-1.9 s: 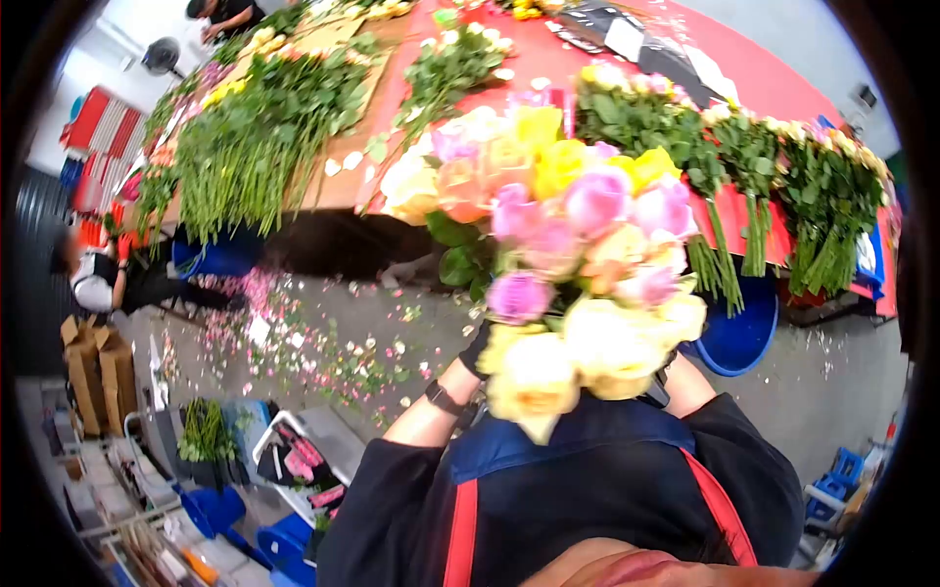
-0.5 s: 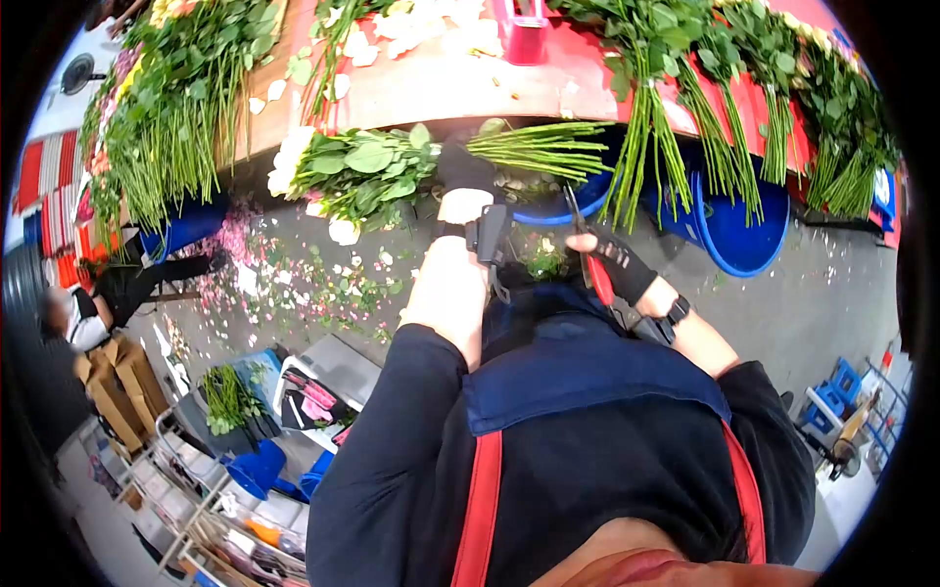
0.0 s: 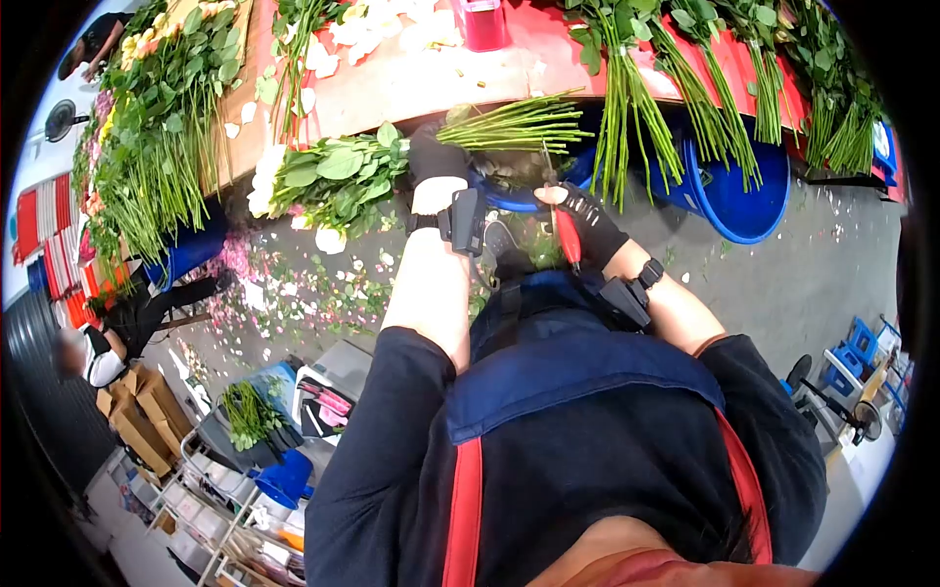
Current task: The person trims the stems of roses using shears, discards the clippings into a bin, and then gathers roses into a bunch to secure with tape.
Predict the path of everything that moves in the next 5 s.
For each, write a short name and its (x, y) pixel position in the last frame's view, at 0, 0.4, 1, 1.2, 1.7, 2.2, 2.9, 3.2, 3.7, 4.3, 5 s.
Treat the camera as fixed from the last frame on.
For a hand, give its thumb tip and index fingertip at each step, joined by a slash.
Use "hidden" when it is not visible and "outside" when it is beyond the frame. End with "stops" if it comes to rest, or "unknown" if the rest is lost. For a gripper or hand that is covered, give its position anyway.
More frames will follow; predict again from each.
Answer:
red-handled pruning shears: (560, 210) (560, 200) (565, 249) (556, 238) (558, 237) (541, 227) (534, 226) (532, 217) (537, 211) (606, 192) (817, 128)
bunch of cream, pink and yellow roses: (411, 158) (412, 164) (413, 213) (415, 215) (402, 221) (399, 224) (398, 228) (398, 229) (400, 224) (412, 196) (772, 23)
left hand: (458, 145)/(452, 128) (461, 147)/(451, 132) (439, 192)/(437, 181) (459, 196)/(452, 188) (437, 198)/(428, 195) (437, 215)/(432, 198) (439, 219)/(432, 209) (437, 231)/(425, 216) (443, 218)/(431, 214) (454, 174)/(464, 167) (817, 84)/(808, 80)
right hand: (545, 195)/(538, 198) (543, 185)/(542, 181) (548, 240)/(534, 230) (535, 223)/(530, 222) (540, 239)/(538, 228) (529, 230)/(534, 226) (529, 231)/(528, 223) (522, 222)/(519, 193) (531, 220)/(528, 188) (621, 229)/(617, 177) (810, 128)/(817, 121)

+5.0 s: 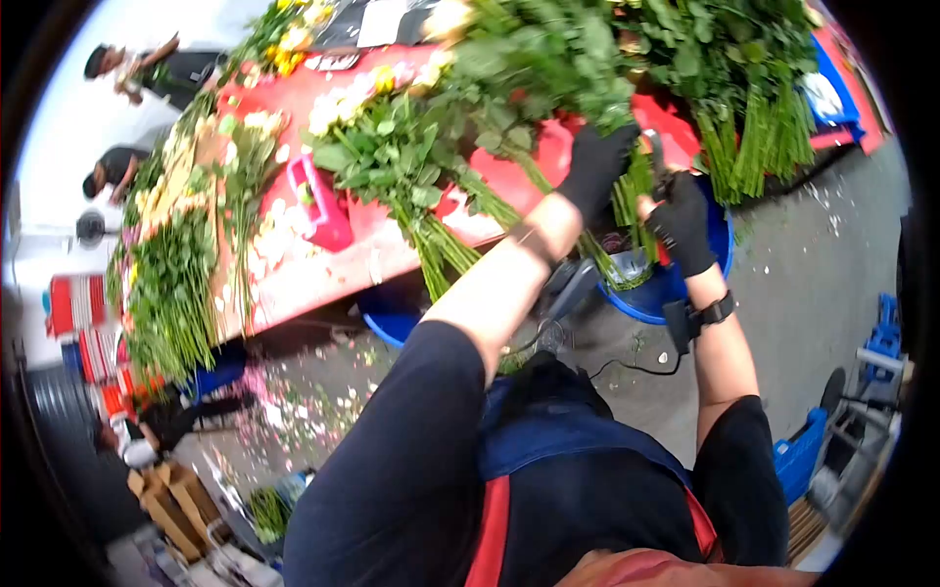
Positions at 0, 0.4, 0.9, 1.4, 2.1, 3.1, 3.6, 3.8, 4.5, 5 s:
red-handled pruning shears: (656, 191) (674, 187) (629, 308) (593, 345) (532, 392) (404, 398) (364, 351) (358, 345) (400, 379) (390, 370)
bunch of cream, pink and yellow roses: (580, 81) (430, 272) stops
bunch of pink, yellow and peach roses: (394, 183) (394, 183) (367, 203) (387, 195) (314, 343) (307, 355) (317, 333) (307, 336) (319, 366) (322, 366)
left hand: (635, 132)/(632, 131) (526, 193)/(494, 178) (370, 206)/(364, 204) (403, 191)/(397, 186) (323, 396)/(342, 369) (324, 347)/(324, 340) (331, 318)/(327, 312) (323, 323)/(318, 316) (332, 357)/(326, 348) (336, 360)/(328, 353)
right hand: (643, 200)/(657, 180) (659, 178)/(679, 179) (608, 314)/(627, 290) (575, 361)/(593, 337) (533, 410)/(519, 388) (388, 403)/(402, 385) (351, 354)/(367, 349) (347, 347)/(360, 343) (384, 383)/(399, 373) (380, 374)/(392, 370)

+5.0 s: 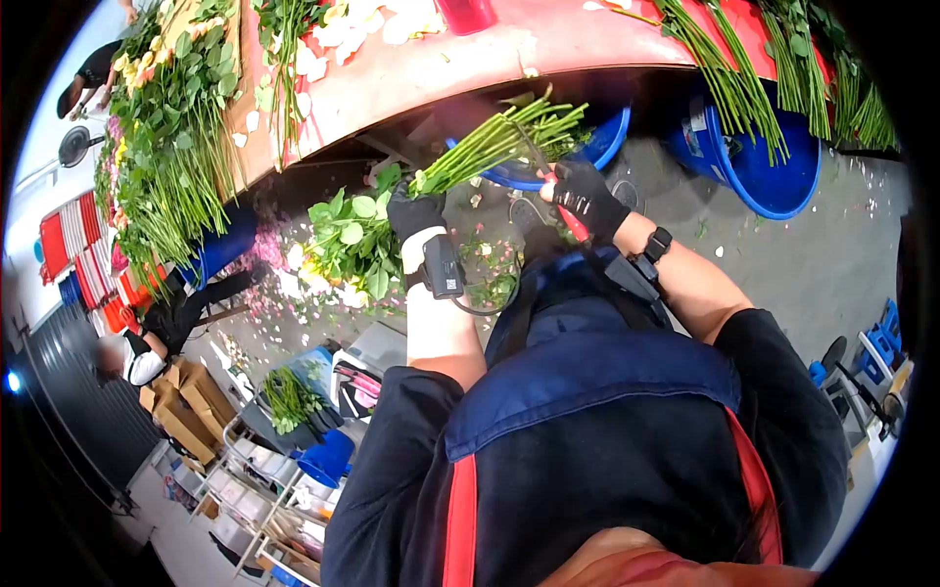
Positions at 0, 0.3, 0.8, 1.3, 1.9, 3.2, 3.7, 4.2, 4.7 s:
red-handled pruning shears: (555, 191) (571, 221) (557, 213) (559, 216) (546, 205) (535, 197) (523, 200) (481, 195) hidden
bunch of pink, yellow and peach roses: (411, 194) (405, 202) (413, 212) (411, 219) (412, 225) (401, 230) (391, 242) (329, 180) hidden
left hand: (435, 185)/(420, 175) (413, 189)/(411, 181) (436, 205)/(426, 195) (431, 211)/(419, 200) (438, 213)/(429, 202) (423, 216)/(417, 209) (420, 235)/(407, 220) (377, 159)/(400, 148) unknown
right hand: (543, 194)/(552, 191) (556, 226)/(558, 216) (542, 218)/(554, 209) (544, 224)/(545, 209) (534, 218)/(532, 187) (524, 211)/(535, 203) (516, 220)/(518, 197) (521, 225)/(515, 140) unknown

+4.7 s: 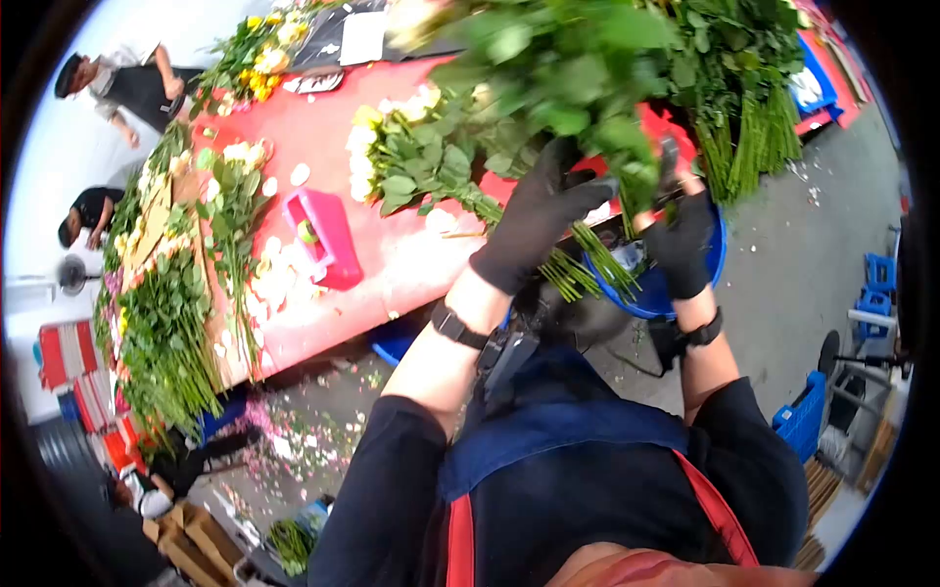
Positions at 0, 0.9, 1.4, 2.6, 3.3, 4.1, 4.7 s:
red-handled pruning shears: (668, 179) (520, 170) (490, 308) (373, 470) (400, 425) (414, 409) (423, 395)
bunch of pink, yellow and peach roses: (573, 81) (604, 118) stops
bunch of yellow, cream and lilac roses: (455, 169) (423, 206) (387, 259) (318, 415) (307, 391) (313, 397) (329, 412)
left hand: (596, 191)/(591, 157) (443, 204)/(444, 198) (464, 310)/(455, 277) (328, 397)/(330, 392) (330, 381)/(322, 368) (327, 391)/(318, 377) (341, 406)/(334, 392)
right hand: (646, 209)/(669, 171) (536, 200)/(536, 170) (500, 311)/(479, 279) (388, 462)/(396, 455) (402, 411)/(412, 412) (414, 409)/(419, 397) (424, 399)/(423, 384)

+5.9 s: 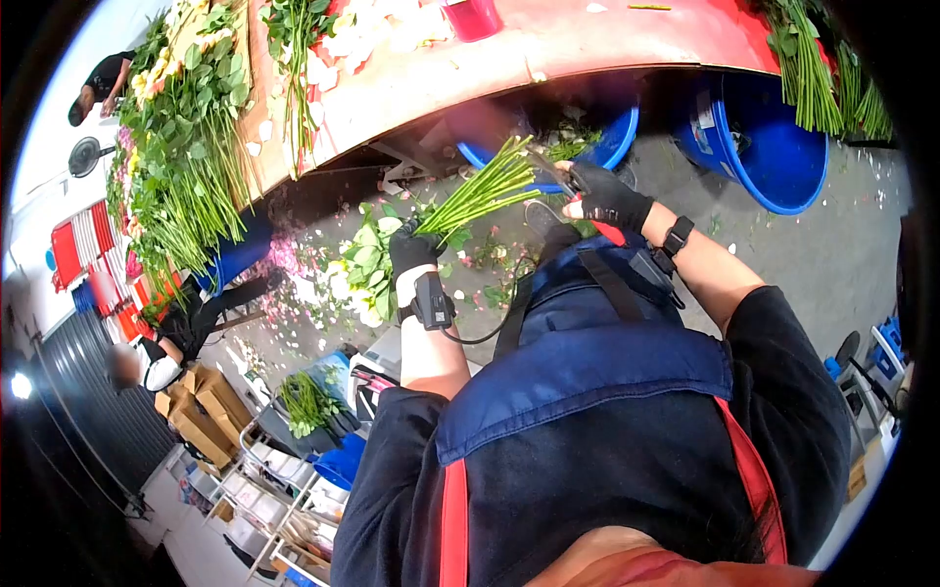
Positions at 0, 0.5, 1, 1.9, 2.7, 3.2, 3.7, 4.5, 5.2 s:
red-handled pruning shears: (573, 194) (561, 186) (547, 174) hidden outside outside hidden hidden hidden
bunch of yellow, cream and lilac roses: (414, 238) (416, 252) (414, 260) hidden hidden hidden hidden hidden hidden
left hand: (436, 235)/(428, 219) (436, 246)/(425, 230) (435, 256)/(423, 242) (760, 4)/outside (497, 304)/(460, 301) (416, 397)/(408, 393) (321, 375)/(323, 372) (222, 381)/(222, 379) (107, 327)/(106, 315)
right hand: (565, 212)/(555, 168) (565, 210)/(553, 183) (550, 193)/(536, 169) (785, 95)/(775, 31) unknown

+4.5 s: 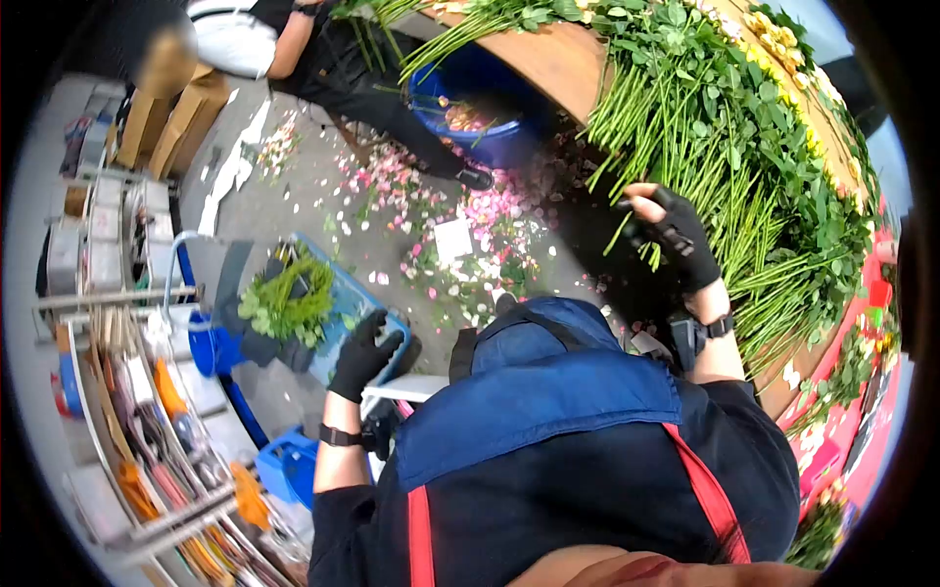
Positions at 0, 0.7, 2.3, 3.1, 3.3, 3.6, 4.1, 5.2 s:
bunch of lilac roses: outside outside hidden outside outside (714, 3) (845, 195) (843, 361)
left hand: (404, 340)/(385, 314) outside unknown
right hand: (643, 201)/(633, 195) (584, 133)/(592, 129) unknown

